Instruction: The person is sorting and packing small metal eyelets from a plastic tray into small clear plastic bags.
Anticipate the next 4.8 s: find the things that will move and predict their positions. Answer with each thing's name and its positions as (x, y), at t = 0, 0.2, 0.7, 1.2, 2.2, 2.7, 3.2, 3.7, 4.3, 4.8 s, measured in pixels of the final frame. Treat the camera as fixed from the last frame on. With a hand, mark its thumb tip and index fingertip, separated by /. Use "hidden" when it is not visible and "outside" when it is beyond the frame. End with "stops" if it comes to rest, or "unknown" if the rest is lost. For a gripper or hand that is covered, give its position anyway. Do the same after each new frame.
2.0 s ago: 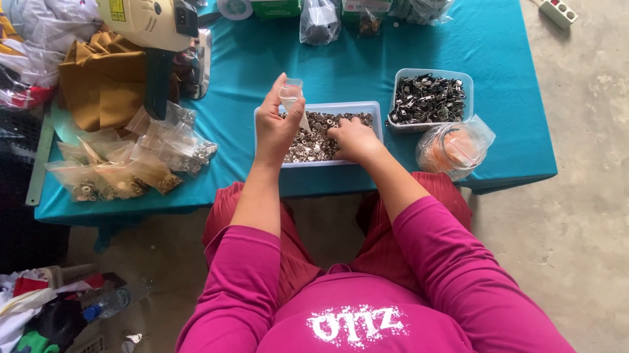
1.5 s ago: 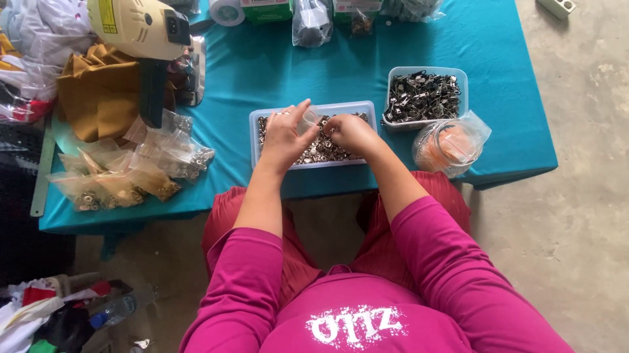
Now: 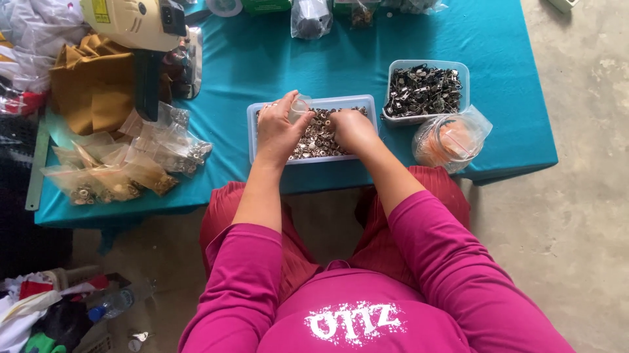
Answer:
small clear plastic bag: (300, 107) (298, 108) (302, 110) (315, 119) (324, 120) stops
left hand: (314, 113)/(298, 92) (313, 114)/(298, 93) (315, 116)/(302, 95) (324, 127)/(318, 105) (333, 130)/(325, 110) stops
right hand: (337, 126)/(332, 128) (341, 130)/(331, 122) (339, 112)/(335, 100) (343, 107)/(341, 95) (339, 113)/(333, 97) (341, 114)/(335, 97) (340, 114)/(333, 99) (343, 115)/(333, 100) (341, 120)/(331, 102) (337, 120)/(331, 99)

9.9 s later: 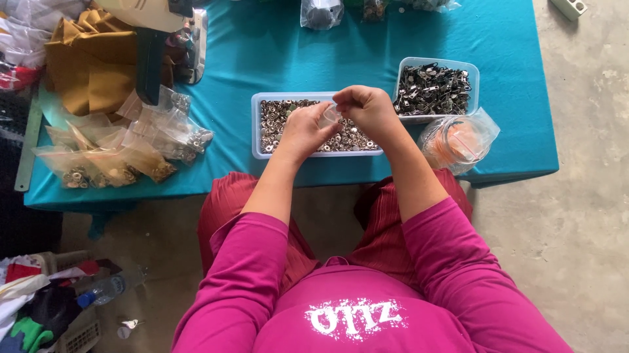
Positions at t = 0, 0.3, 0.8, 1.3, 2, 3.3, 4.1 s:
left hand: (339, 124)/(333, 108) (337, 121)/(330, 104) (335, 116)/(324, 97) (330, 117)/(323, 97) (337, 124)/(331, 104) (340, 126)/(334, 107) (342, 123)/(334, 110)
right hand: (347, 113)/(333, 99) (352, 114)/(343, 110) (337, 146)/(332, 126) (348, 112)/(341, 102) (352, 110)/(348, 92) (343, 115)/(339, 96) (344, 114)/(337, 98)

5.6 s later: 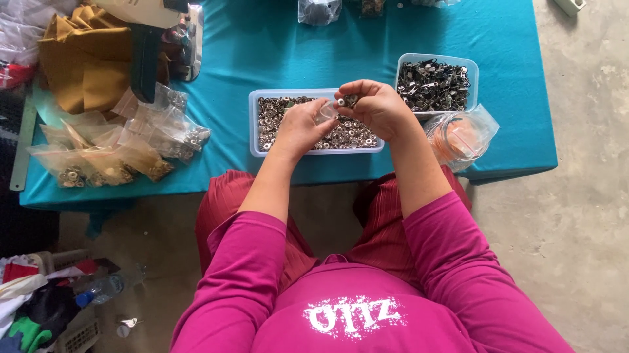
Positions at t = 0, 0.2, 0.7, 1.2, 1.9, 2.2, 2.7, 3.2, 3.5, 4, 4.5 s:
small clear plastic bag: (327, 112) (327, 112) (329, 112) (328, 112) (328, 110) (329, 111) (329, 110) (328, 111) (327, 110) (318, 100) (322, 105)
left hand: (337, 121)/(332, 105) (338, 119)/(331, 106) (335, 122)/(331, 106) (336, 119)/(331, 106) (339, 118)/(332, 107) (338, 119)/(332, 106) (335, 121)/(330, 107) (338, 119)/(332, 105) (335, 116)/(331, 102) (327, 99)/(318, 82) (336, 114)/(324, 95)
right hand: (354, 112)/(341, 89) (350, 110)/(339, 92) (346, 105)/(341, 92) (345, 105)/(338, 93) (341, 110)/(333, 96) (343, 109)/(334, 96) (343, 103)/(331, 89) (345, 104)/(330, 90) (349, 103)/(338, 93) (341, 129)/(333, 124) (354, 103)/(348, 93)

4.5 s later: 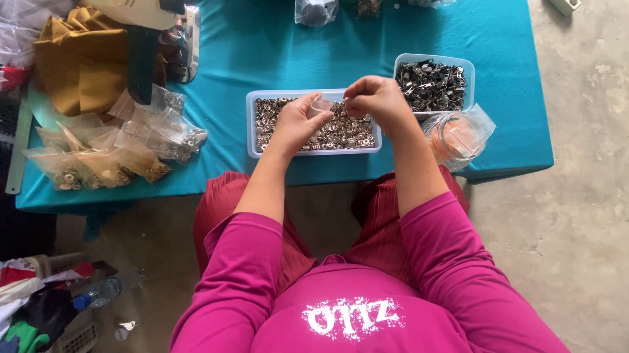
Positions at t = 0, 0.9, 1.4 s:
small clear plastic bag: (319, 106) (330, 112) (330, 113)
left hand: (333, 114)/(321, 95) (336, 124)/(335, 105) (340, 124)/(338, 108)

